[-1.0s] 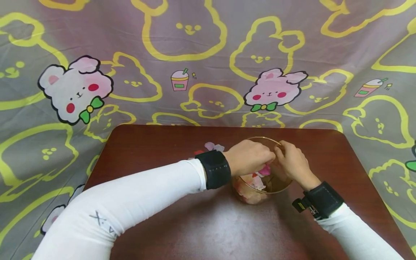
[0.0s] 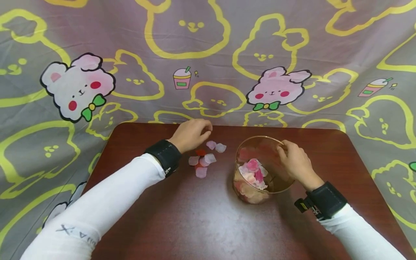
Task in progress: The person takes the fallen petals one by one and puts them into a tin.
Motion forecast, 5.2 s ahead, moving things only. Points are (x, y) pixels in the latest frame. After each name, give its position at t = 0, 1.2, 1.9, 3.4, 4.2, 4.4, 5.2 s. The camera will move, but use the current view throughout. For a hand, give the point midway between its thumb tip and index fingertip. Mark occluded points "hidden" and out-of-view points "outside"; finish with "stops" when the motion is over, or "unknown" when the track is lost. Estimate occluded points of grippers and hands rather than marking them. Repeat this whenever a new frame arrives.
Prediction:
pale pink petal: (194, 160) (195, 160) (193, 156) (239, 133) hidden hidden (243, 168)
left hand: (203, 132) (186, 162) (184, 155) (228, 134) (242, 168) (240, 169) (228, 146)

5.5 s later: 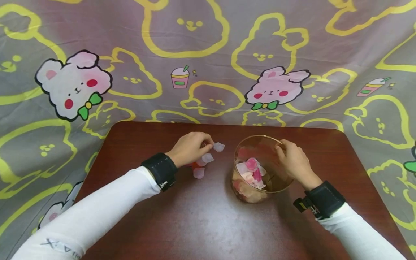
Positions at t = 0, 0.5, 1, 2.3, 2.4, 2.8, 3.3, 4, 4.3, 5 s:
magenta petal: (191, 162) (191, 162) (191, 163) (195, 145) (201, 147) (221, 147) (237, 149) (259, 152) (254, 165) (247, 170)
orange-red petal: (196, 166) (196, 166) (196, 166) (196, 150) (202, 152) (223, 153) hidden hidden hidden (210, 162)
left hand: (203, 145) (183, 160) (181, 163) (186, 143) (191, 144) (211, 145) (232, 144) (248, 151) (247, 160) (223, 141)

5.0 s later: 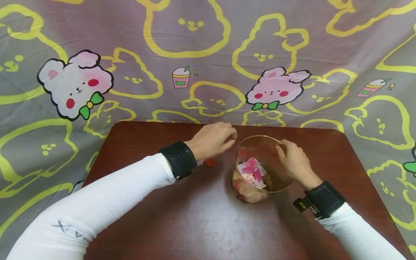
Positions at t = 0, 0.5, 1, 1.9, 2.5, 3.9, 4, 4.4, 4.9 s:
light pink petal: (192, 164) (192, 164) (190, 163) (188, 158) (201, 139) hidden hidden (252, 164) (251, 164)
left hand: (224, 141) (192, 144) (180, 160) (177, 156) (190, 137) (244, 160) (244, 162) (243, 162) (228, 138)

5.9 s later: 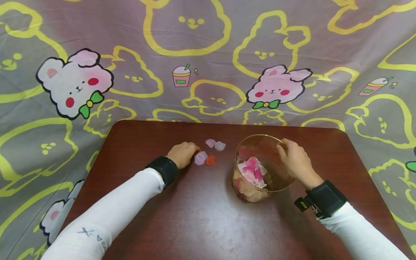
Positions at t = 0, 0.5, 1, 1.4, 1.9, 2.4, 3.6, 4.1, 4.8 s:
red petal: (197, 151) (194, 154) (191, 155) (193, 142) (218, 123) (257, 138) hidden (245, 169) (245, 169)
left hand: (188, 152) (183, 154) (181, 155) (184, 145) (208, 127) (245, 140) (246, 163) (231, 138) (188, 151)

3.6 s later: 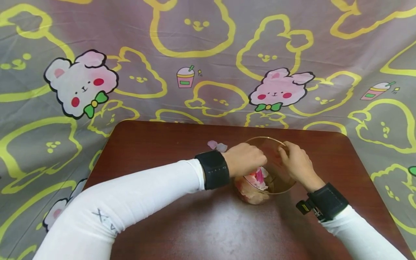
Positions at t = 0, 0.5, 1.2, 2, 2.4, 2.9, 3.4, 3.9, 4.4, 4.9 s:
lilac-pink petal: (201, 160) (201, 160) (201, 160) (201, 161) (201, 159) (201, 146) (217, 134) (244, 137) (263, 155) hidden
left hand: (248, 165) (233, 139) (190, 152) (190, 162) (189, 159) (190, 146) (206, 135) (230, 138) (246, 156) (246, 166)

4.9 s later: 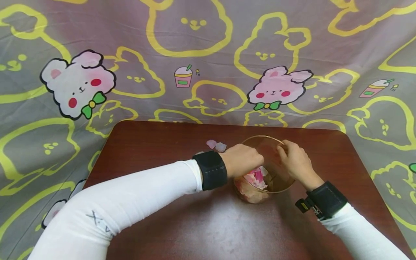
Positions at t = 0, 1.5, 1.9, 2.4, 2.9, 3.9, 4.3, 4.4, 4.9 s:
orange-red petal: (210, 161) (210, 161) (210, 161) (205, 164) (203, 163) (222, 148) hidden hidden hidden
whitish petal: (202, 156) (202, 156) (202, 157) (199, 162) (197, 159) (220, 146) hidden hidden hidden
left hand: (245, 165) (192, 148) (191, 158) (190, 161) (187, 157) (207, 147) (223, 148) (226, 147) (233, 145)

